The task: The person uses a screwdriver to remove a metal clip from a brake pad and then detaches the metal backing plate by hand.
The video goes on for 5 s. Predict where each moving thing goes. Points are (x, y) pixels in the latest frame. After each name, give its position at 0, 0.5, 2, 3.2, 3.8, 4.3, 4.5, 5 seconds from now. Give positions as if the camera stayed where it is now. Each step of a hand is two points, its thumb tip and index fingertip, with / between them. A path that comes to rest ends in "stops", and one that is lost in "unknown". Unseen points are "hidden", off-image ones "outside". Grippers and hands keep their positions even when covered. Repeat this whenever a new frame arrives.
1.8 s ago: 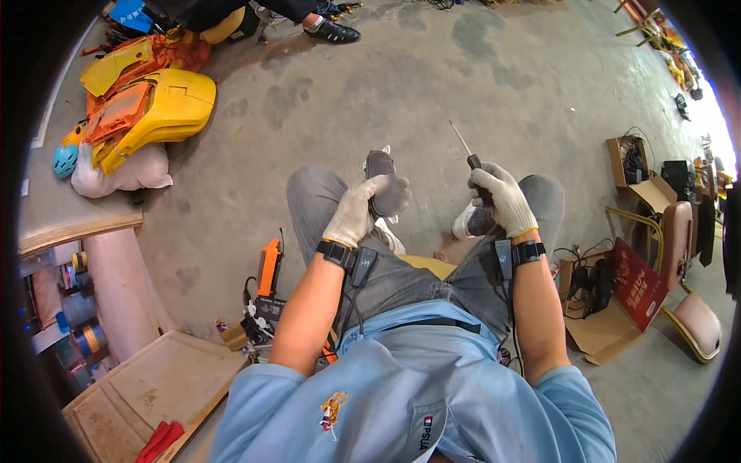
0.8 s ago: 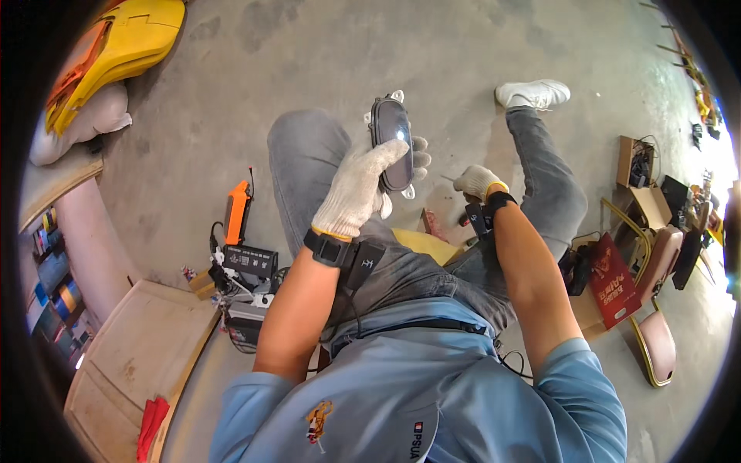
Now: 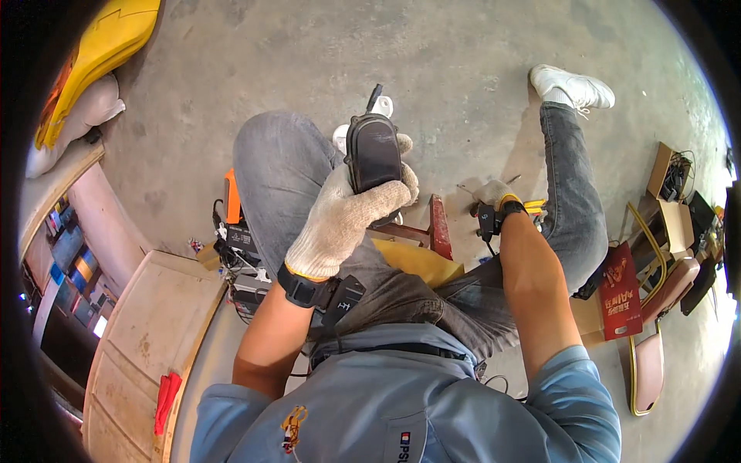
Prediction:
dark brake pad with metal clip and backing plate: (375, 160) (364, 165) (375, 160) (396, 161) (387, 163) (390, 158) (388, 156) (389, 150)
large red-and-black screwdriver: (478, 194) (471, 188) (477, 240) (489, 258) (471, 248) (475, 238) (483, 235) (484, 225)
left hand: (407, 186)/(406, 152) (391, 189)/(390, 156) (403, 186)/(409, 144) (420, 204)/(422, 169) (403, 198)/(409, 165) (407, 190)/(414, 161) (407, 187)/(412, 159) (408, 181)/(412, 157)
right hand: (476, 201)/(476, 201) (468, 191)/(475, 198) (494, 258)/(481, 229) (498, 282)/(494, 251) (484, 272)/(488, 237) (492, 259)/(497, 232) (507, 241)/(509, 218) (511, 233)/(517, 212)

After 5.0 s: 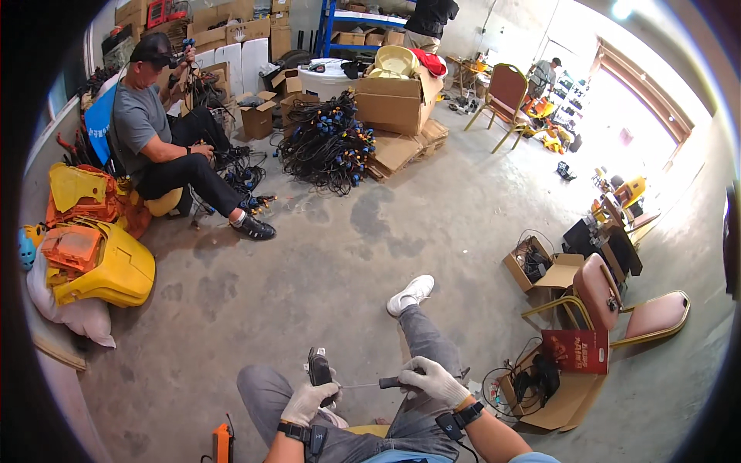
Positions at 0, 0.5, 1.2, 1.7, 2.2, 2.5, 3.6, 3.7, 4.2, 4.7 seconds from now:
large red-and-black screwdriver: (382, 383) (380, 384) (395, 367) (374, 370) (374, 372) (372, 373) (375, 376) (363, 380) (368, 374) (370, 378)
left hand: (335, 386)/(334, 377) (334, 384)/(332, 376) (337, 378)/(339, 373) (340, 385)/(340, 387) (342, 383)/(343, 385) (342, 386)/(344, 387) (341, 390)/(339, 388) (330, 396)/(330, 396) (337, 392)/(339, 395) (338, 394)/(338, 399)
right hand: (401, 379)/(403, 372) (401, 389)/(402, 376) (417, 371)/(415, 360) (398, 377)/(397, 364) (398, 378)/(397, 364) (397, 379)/(396, 364) (398, 376)/(404, 361) (385, 381)/(392, 368) (390, 381)/(398, 363) (393, 384)/(394, 365)

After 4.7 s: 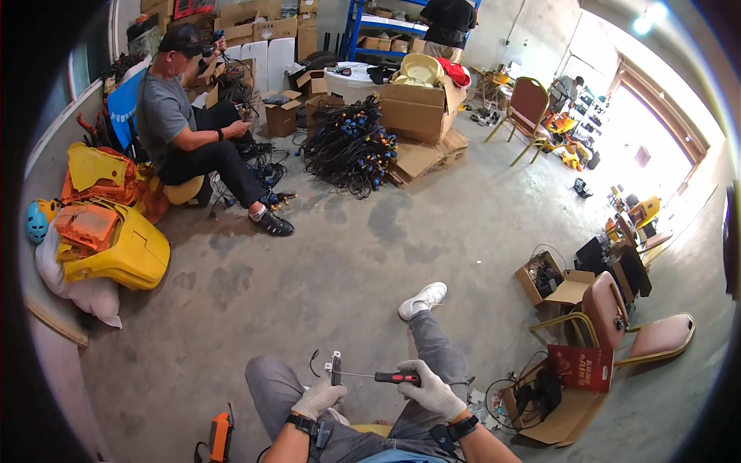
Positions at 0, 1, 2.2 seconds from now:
right hand: (399, 383)/(402, 365) (408, 379)/(412, 360) (413, 368)/(415, 358)

